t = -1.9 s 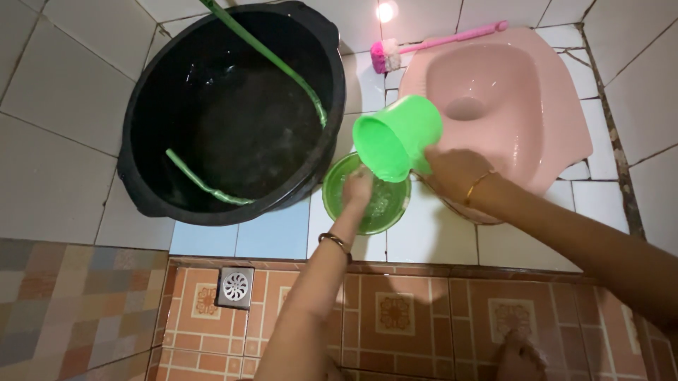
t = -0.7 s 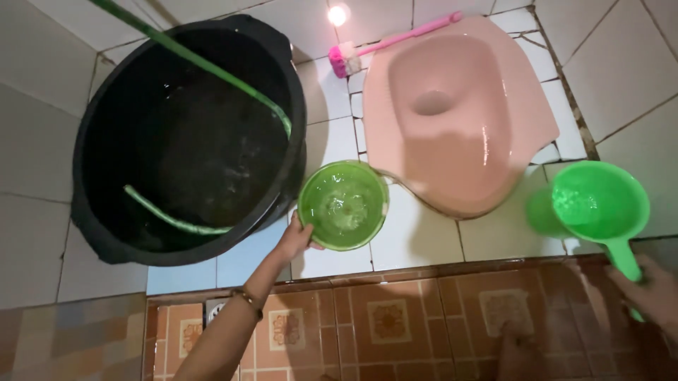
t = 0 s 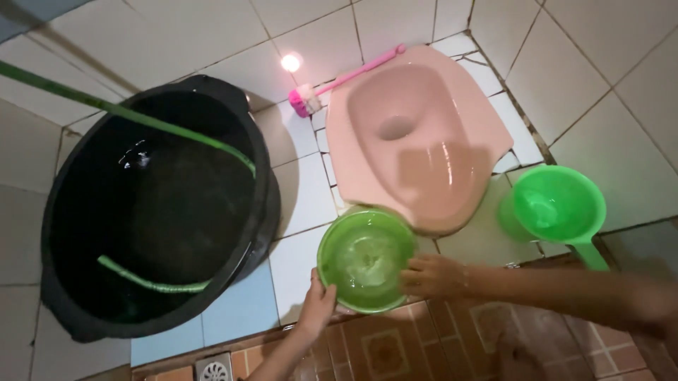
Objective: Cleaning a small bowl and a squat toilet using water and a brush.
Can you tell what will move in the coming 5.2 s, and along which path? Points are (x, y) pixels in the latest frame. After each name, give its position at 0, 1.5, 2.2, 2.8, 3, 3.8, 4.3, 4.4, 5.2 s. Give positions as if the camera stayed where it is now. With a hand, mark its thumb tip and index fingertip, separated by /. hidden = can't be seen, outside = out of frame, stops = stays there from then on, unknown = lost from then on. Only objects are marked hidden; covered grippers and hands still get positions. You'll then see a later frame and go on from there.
bright green water dipper: (553, 210) (553, 210) (553, 210) (553, 210) (553, 210) (553, 210) (542, 203) (524, 200) (407, 123)
small green plastic bowl: (368, 260) (352, 211) (314, 247) (303, 126) (291, 117) (283, 112) stops
pink toilet brush: (336, 83) (336, 83) (345, 87) (383, 83) (426, 126) (369, 215) (382, 218) (393, 221) (403, 208)
left hand: (332, 282)/(327, 263) (321, 241)/(327, 242) (304, 271)/(295, 264) (305, 157)/(300, 157) (294, 132)/(284, 134) (373, 238)/(382, 241) (385, 247)/(382, 248) (397, 242)/(396, 245) (407, 227)/(408, 243)
right hand: (416, 289)/(407, 286) (401, 235)/(369, 202) (376, 74)/(375, 70) (426, 117)/(428, 112) (463, 169)/(465, 172) (430, 264)/(438, 228) (561, 242)/(545, 246) (547, 236)/(549, 246) (452, 168)/(449, 147)

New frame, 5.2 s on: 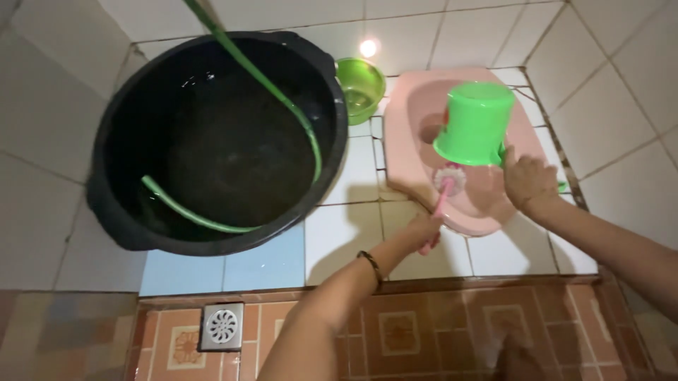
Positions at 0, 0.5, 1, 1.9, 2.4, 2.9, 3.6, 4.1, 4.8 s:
bright green water dipper: (477, 125) (264, 124) (275, 106) (495, 133) (509, 139) (502, 141) (496, 134) (526, 117) (534, 116)
pink toilet brush: (441, 204) (443, 199) (437, 220) (466, 212) (468, 213) (470, 214) (471, 213) (472, 204) (449, 189)
left hand: (441, 222)/(437, 238) (441, 221)/(446, 226) (436, 240)/(436, 246) (431, 235)/(427, 247) (434, 240)/(424, 247) (436, 244)/(427, 249) (439, 243)/(431, 253) (432, 238)/(421, 246) (403, 228)/(391, 224)
right hand: (511, 172)/(510, 154) (294, 166)/(296, 158) (304, 134)/(310, 142) (507, 169)/(514, 184) (520, 179)/(528, 179) (518, 183)/(526, 183) (515, 181)/(527, 178) (533, 169)/(544, 169) (532, 168)/(547, 170)

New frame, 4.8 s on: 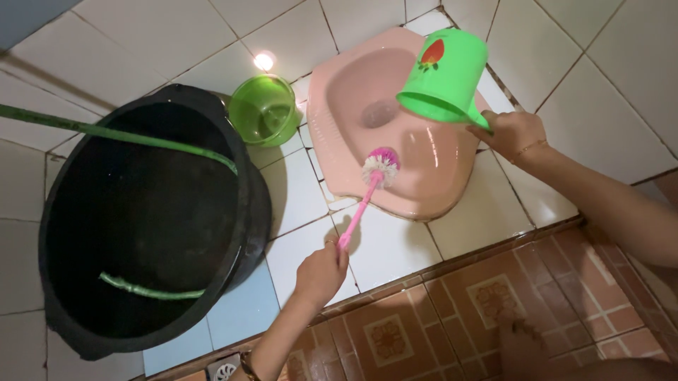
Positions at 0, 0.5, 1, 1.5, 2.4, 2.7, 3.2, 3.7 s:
bright green water dipper: (445, 77) (427, 92) (367, 101) (159, 204) (194, 216) (188, 213) stops
pink toilet brush: (362, 205) (365, 208) (395, 194) (400, 196) (395, 193) (397, 209) (422, 99) outside
left hand: (344, 250)/(335, 247) (349, 253)/(342, 259) (384, 231)/(379, 239) (405, 237)/(404, 225) (398, 232)/(397, 220) (394, 223)/(401, 238) (379, 167)/(407, 179) (372, 227)/(382, 224)
right hand: (469, 130)/(488, 124) (458, 139)/(476, 134) (408, 156)/(414, 145) (215, 239)/(228, 233) (239, 230)/(267, 229) (363, 192)/(347, 188) (423, 111)/(420, 103) outside

